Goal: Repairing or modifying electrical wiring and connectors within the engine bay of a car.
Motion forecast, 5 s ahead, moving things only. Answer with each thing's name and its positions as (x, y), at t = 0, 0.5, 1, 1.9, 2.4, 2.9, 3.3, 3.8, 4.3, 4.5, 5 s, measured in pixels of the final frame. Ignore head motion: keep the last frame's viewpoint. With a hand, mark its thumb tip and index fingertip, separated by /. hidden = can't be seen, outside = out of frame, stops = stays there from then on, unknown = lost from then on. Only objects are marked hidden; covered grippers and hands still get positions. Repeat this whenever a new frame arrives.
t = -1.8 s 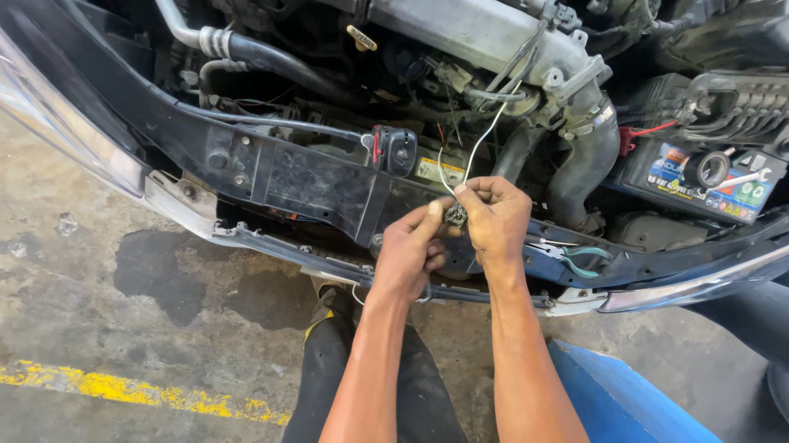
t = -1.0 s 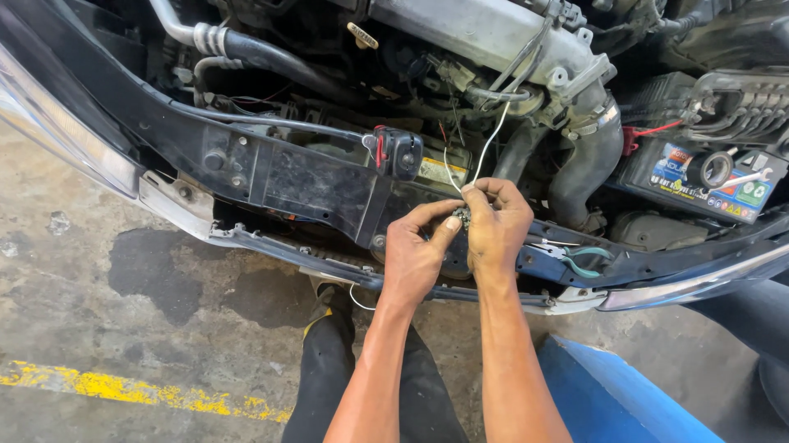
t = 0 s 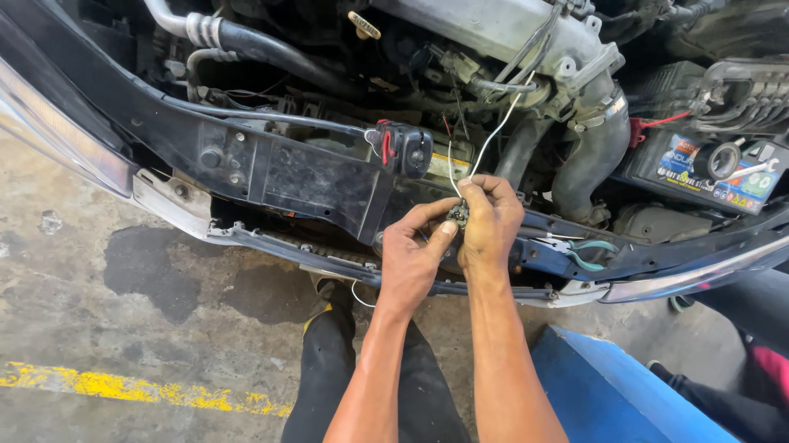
grey connector with white wires: (459, 213) (459, 213) (469, 218) (458, 205) (472, 224) (475, 222) (483, 226) (492, 230) (501, 230) (504, 229) (498, 234)
small yellow connector clip: hidden hidden hidden hidden hidden hidden (540, 232) (519, 233) (512, 227) (513, 226) (502, 234)
left hand: (457, 227)/(459, 202) (457, 221)/(459, 199) (463, 219)/(472, 204) (455, 189)/(464, 196) (466, 225)/(473, 211) (470, 221)/(478, 216) (474, 223)/(484, 218) (484, 221)/(492, 219) (489, 221)/(497, 219) (491, 222)/(499, 220) (484, 226)/(491, 223)
right hand: (467, 183)/(468, 182) (467, 186)/(468, 181) (480, 200)/(478, 193) (538, 224)/(559, 203) (684, 198)/(681, 177) (676, 192)/(681, 196) (552, 236)/(551, 224) (523, 245)/(528, 229) (525, 233)/(544, 204) (521, 230)/(542, 208) (510, 240)/(523, 220)

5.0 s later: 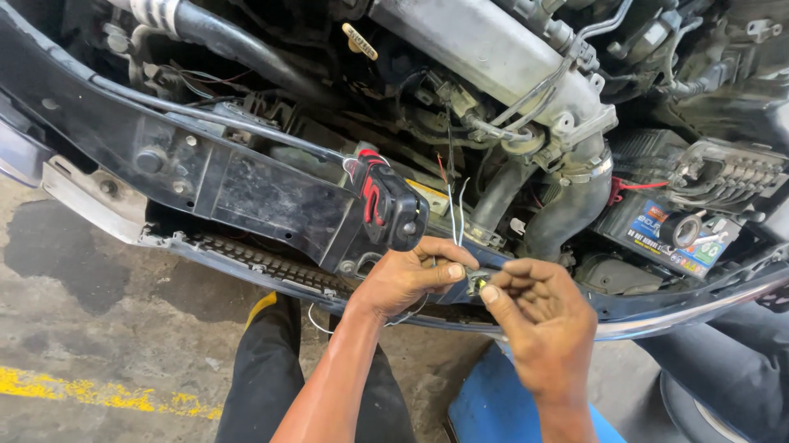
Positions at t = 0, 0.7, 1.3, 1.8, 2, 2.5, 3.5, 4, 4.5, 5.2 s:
grey connector with white wires: (478, 283) (483, 293) (510, 273) (494, 256) (490, 257) (494, 260) (485, 276) (410, 288) (414, 266) (397, 267)
small yellow connector clip: (483, 284) (490, 295) (519, 278) (507, 260) (502, 259) hidden hidden hidden hidden hidden
left hand: (465, 272)/(471, 267) (469, 280)/(482, 276) (479, 250)/(464, 205) (478, 235)/(466, 210) (476, 234)/(471, 219) (478, 235)/(485, 228) (480, 245)/(470, 224) (428, 267)/(433, 256) (433, 270)/(429, 257) (465, 181)/(459, 192)
right hand: (491, 293)/(506, 273) (503, 300)/(491, 282) (527, 281)/(510, 257) (509, 265)/(502, 240) (506, 267)/(500, 240) (507, 266)/(505, 244) (491, 285)/(493, 265) (477, 219)/(471, 206) (470, 199)/(460, 196) (480, 210)/(489, 186)

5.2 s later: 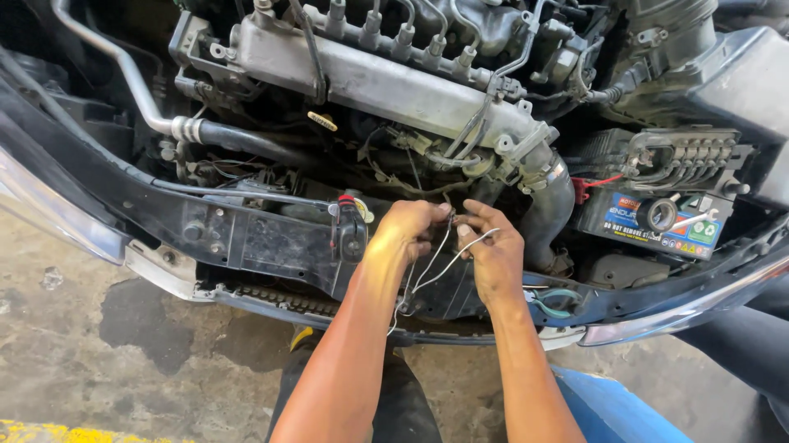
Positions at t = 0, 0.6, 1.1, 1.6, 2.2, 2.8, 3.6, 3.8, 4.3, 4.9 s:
grey connector with white wires: (411, 293) (468, 222) (409, 297) (402, 293) (400, 282) (400, 282) (455, 244) (455, 245) (441, 248) (448, 244)
green-handled needle-nose pliers: (547, 300) (547, 300) (534, 295) (560, 303) (534, 311) (504, 351) (478, 255) (475, 257) (500, 420) (469, 378)
loose white wire piece: (392, 329) (392, 329) (392, 329) (392, 329) (316, 397) hidden hidden hidden hidden hidden
left hand: (446, 205)/(444, 215) (459, 231)/(458, 221) (445, 215)/(446, 224) (448, 222)/(447, 231) (258, 386)/(239, 374) (307, 367)/(298, 356) (466, 245)/(468, 244) (462, 249)/(461, 250) (440, 255)/(439, 258) (445, 251)/(441, 258)
right hand: (457, 227)/(463, 205) (460, 219)/(456, 208) (532, 306)/(547, 291) (562, 311)/(575, 303) (519, 310)/(542, 316) (492, 353)/(498, 351) (470, 280)/(458, 265) (465, 281)/(456, 261) (475, 405)/(471, 401) (454, 388)/(464, 377)

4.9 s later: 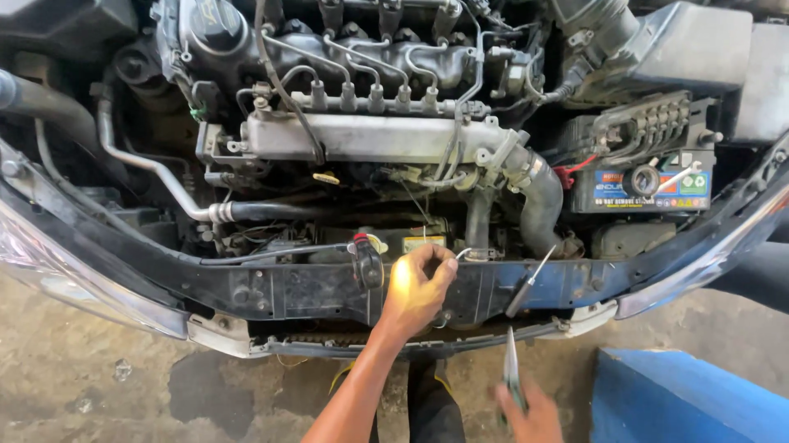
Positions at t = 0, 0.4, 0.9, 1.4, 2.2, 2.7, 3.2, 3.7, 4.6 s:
grey connector with white wires: (459, 256) (433, 266) (428, 276) (442, 305) (435, 294) (428, 302) (421, 308) (413, 306) (421, 305)
green-handled needle-nose pliers: (513, 375) (476, 278) (476, 299) (482, 297) (558, 378) hidden hidden hidden (618, 263)
left hand: (454, 263)/(452, 270) (461, 270)/(458, 271) (464, 289)/(469, 298) (460, 298)/(463, 306) (498, 336)/(463, 332) (487, 269)/(476, 263) (433, 227)/(428, 215) (433, 219)/(423, 218) (451, 236)/(451, 232)
right hand: (501, 388)/(508, 377) (476, 298)/(474, 283) (478, 309)/(487, 330) (480, 315)/(477, 308) (550, 373)/(553, 372) (604, 334)/(610, 330) (751, 183)/(759, 180) (685, 298)/(699, 292) (604, 274)/(634, 254)

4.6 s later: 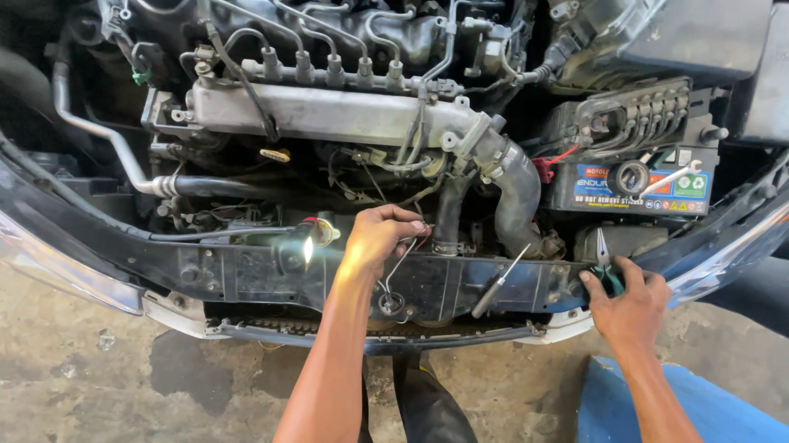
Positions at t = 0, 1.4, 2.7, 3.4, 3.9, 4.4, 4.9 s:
left hand: (418, 224)/(419, 220) (416, 211)/(411, 205) (428, 216)/(425, 225) (429, 218)/(429, 223) (417, 223)/(418, 220) (420, 220)/(403, 216) (405, 213)/(387, 208)
right hand: (586, 277)/(621, 258) (471, 279)/(473, 277) (450, 239)/(445, 247) (441, 237)/(436, 245) (426, 232)/(429, 227) (425, 237)/(426, 228) (419, 217)/(409, 205)

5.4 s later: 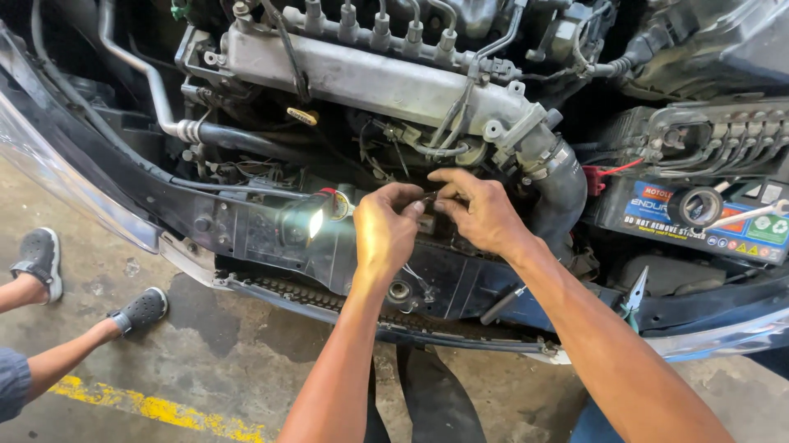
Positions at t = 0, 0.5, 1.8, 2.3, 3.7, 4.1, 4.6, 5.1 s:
grey connector with white wires: (422, 288) (410, 290) (415, 277) hidden hidden hidden (407, 279) hidden
left hand: (421, 203)/(421, 191) (424, 206)/(427, 196) (427, 204)/(427, 216) (430, 211)/(432, 197) (425, 208)/(425, 212) (423, 223)/(426, 200) (436, 209)/(439, 222) (425, 218)/(421, 213)
right hand: (442, 205)/(434, 178) (440, 207)/(433, 191) (447, 212)/(445, 197) (448, 208)/(444, 197) (447, 216)/(444, 209) (447, 212)/(440, 203) (452, 229)/(446, 214) (449, 212)/(435, 198)

